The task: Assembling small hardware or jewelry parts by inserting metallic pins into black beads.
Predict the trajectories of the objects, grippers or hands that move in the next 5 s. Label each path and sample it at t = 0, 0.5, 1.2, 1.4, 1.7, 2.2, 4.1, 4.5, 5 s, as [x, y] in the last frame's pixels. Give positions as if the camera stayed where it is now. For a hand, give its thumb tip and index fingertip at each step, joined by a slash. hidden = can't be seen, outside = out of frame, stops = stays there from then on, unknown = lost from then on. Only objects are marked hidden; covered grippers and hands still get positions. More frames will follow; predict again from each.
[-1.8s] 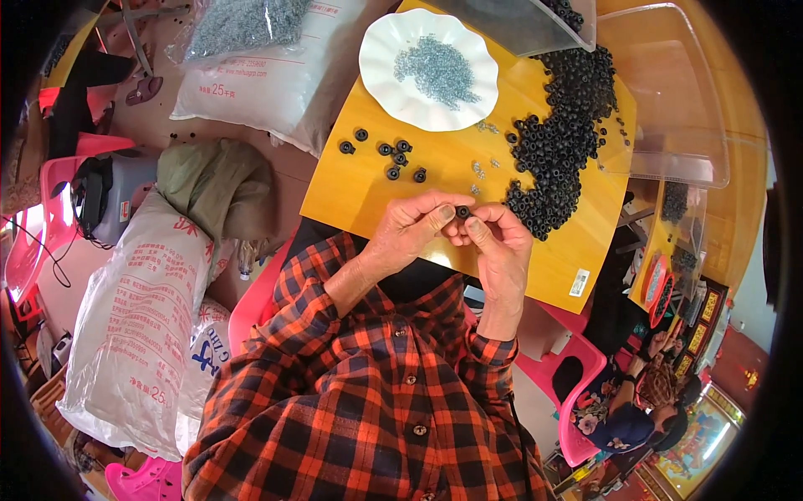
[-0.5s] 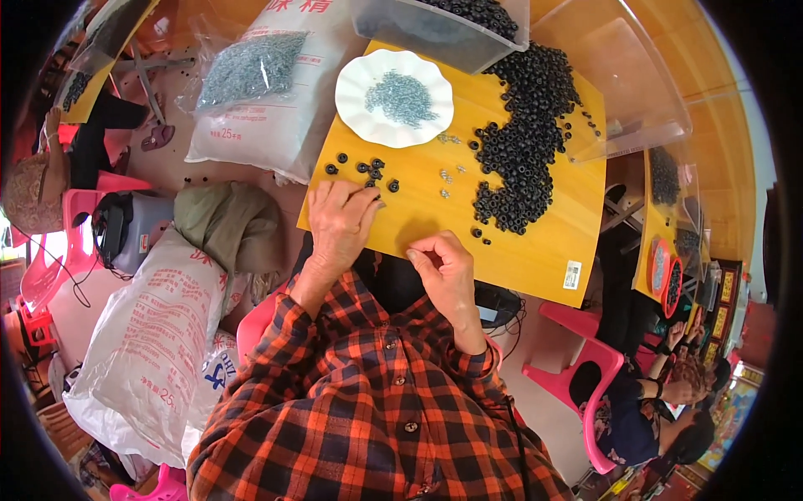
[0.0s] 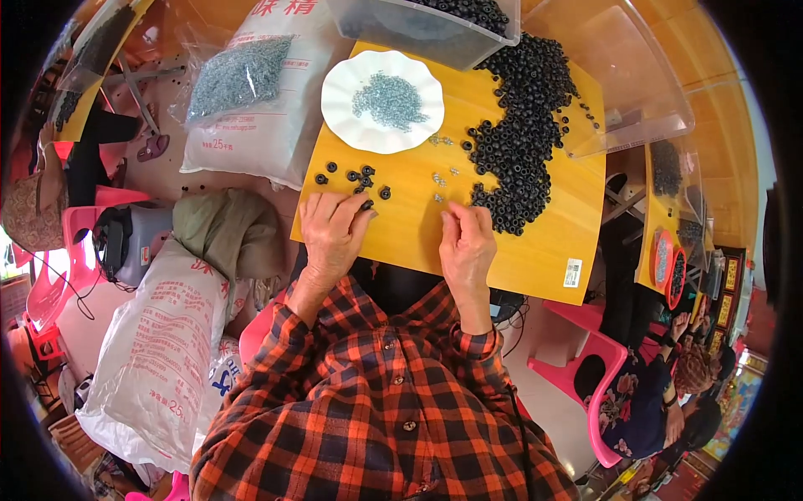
left hand: [368, 212]/[364, 198] [367, 217]/[364, 199] [368, 216]/[364, 200] [367, 215]/[363, 199] [366, 215]/[363, 199] [367, 214]/[364, 199] [434, 216]/[436, 202] [444, 236]/[448, 221] [441, 236]/[445, 224]
right hand: [450, 215]/[453, 208] [446, 207]/[452, 199] [446, 206]/[449, 196] [455, 202]/[461, 195] [472, 204]/[475, 198] [449, 165]/[450, 150] [513, 215]/[517, 207] [487, 203]/[493, 196] [508, 209]/[512, 202]

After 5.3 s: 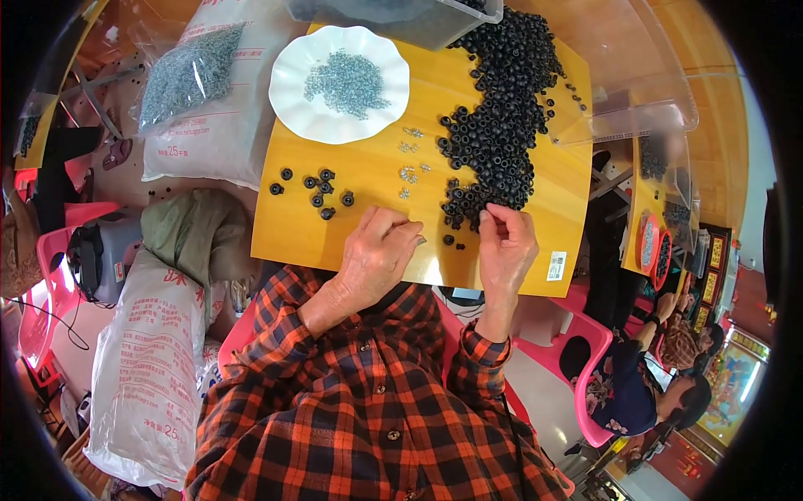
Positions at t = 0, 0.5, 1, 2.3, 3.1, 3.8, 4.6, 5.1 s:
black round bead: hidden hidden hidden [403, 213] [397, 210] [394, 209] [401, 223] [403, 232]
small metal pin: hidden hidden hidden [426, 167] [419, 140] [415, 173] [408, 220] hidden
left hand: [414, 239]/[416, 227] [414, 239]/[416, 227] [414, 236]/[415, 225] [394, 220]/[404, 204] [391, 217]/[400, 199] [385, 219]/[395, 197] [393, 230]/[404, 212] [394, 238]/[406, 222]
right hand: [489, 215]/[493, 208] [470, 207]/[478, 203] [467, 207]/[475, 202] [440, 173]/[442, 165] [428, 150]/[432, 143] [432, 170]/[430, 163] [418, 226]/[416, 216] [412, 234]/[414, 228]

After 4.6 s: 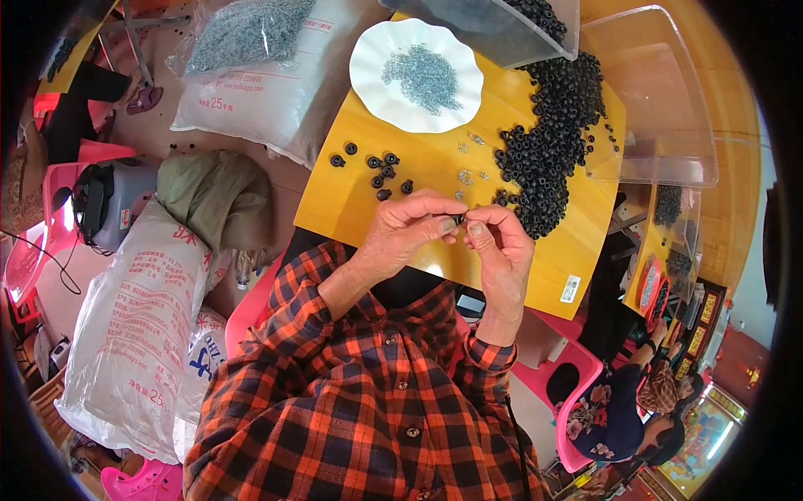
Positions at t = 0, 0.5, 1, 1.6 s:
black round bead: [457, 219] [456, 228] [440, 262] [441, 245]
left hand: [447, 225]/[461, 209] [447, 232]/[461, 219] [436, 259]/[444, 251] [431, 247]/[442, 239]
right hand: [472, 225]/[471, 216] [466, 231]/[467, 227] [448, 259]/[451, 258] [474, 223]/[477, 214]

